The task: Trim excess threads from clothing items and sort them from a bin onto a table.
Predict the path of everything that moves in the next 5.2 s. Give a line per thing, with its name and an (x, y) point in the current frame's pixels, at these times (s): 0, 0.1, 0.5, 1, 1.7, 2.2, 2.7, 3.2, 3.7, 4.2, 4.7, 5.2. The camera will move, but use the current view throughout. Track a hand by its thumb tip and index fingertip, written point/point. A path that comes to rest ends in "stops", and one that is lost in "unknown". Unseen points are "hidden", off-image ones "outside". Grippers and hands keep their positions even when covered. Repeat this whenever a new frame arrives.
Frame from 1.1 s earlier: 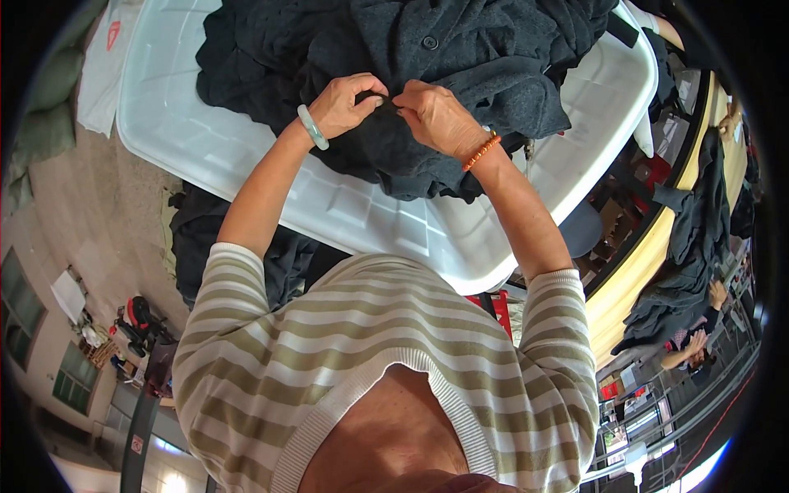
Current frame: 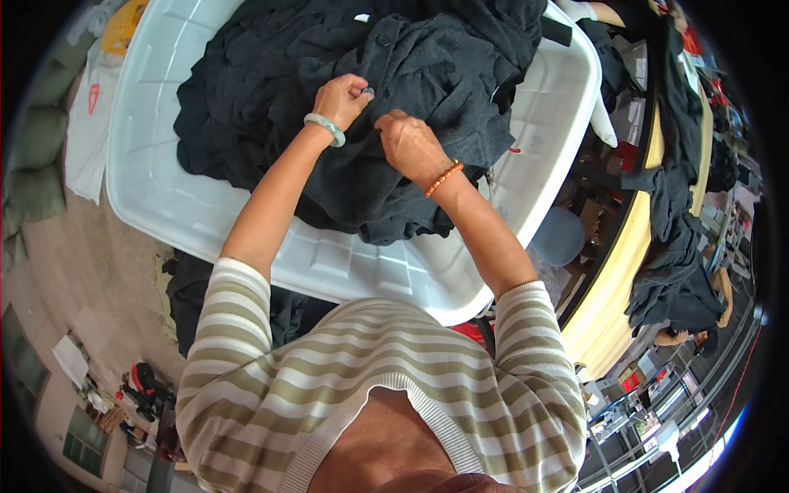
dark gray buttoned cardigan: (401, 105) (416, 92) (420, 108) (427, 108) (425, 109) (388, 128) (389, 137) (404, 126) (399, 113) stops
left hand: (367, 97)/(364, 85) (367, 94)/(364, 92) (357, 111)/(358, 112) (360, 133)/(365, 125) (355, 139)/(360, 135) (328, 146)/(317, 142) (392, 136)/(399, 127) (379, 79)/(380, 68) (399, 98)/(395, 93) (407, 107)/(403, 105) (401, 115)/(403, 113) (396, 117)/(399, 113)
right hand: (385, 133)/(382, 130) (383, 134)/(381, 129) (373, 132)/(376, 126) (375, 138)/(378, 131) (385, 150)/(371, 136) (399, 169)/(402, 161) (393, 182)/(395, 178) (406, 159)/(408, 156) (407, 142)/(406, 136) (407, 134)/(408, 125) (411, 127)/(414, 107) (416, 129)/(410, 114)

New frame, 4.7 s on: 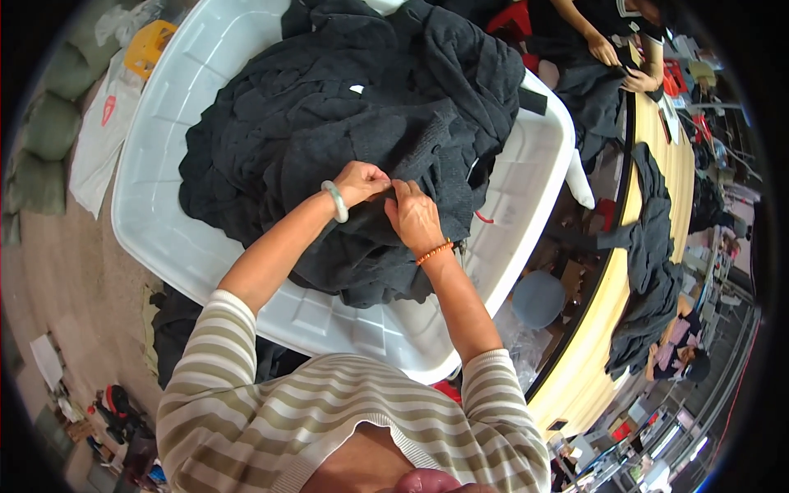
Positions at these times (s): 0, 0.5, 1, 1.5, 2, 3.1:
dark gray buttoned cardigan: (380, 185) (380, 189) (383, 190) (388, 186) (385, 187) (348, 203)
left hand: (386, 187)/(388, 184) (379, 189)/(383, 186) (362, 170)/(363, 165) (421, 174)/(429, 170) (425, 180)/(423, 179) (428, 224)/(436, 220)
right hand: (393, 200)/(397, 181) (397, 201)/(393, 188) (396, 205)/(402, 200) (414, 207)/(414, 208) (425, 198)/(426, 188) (444, 238)/(438, 224)

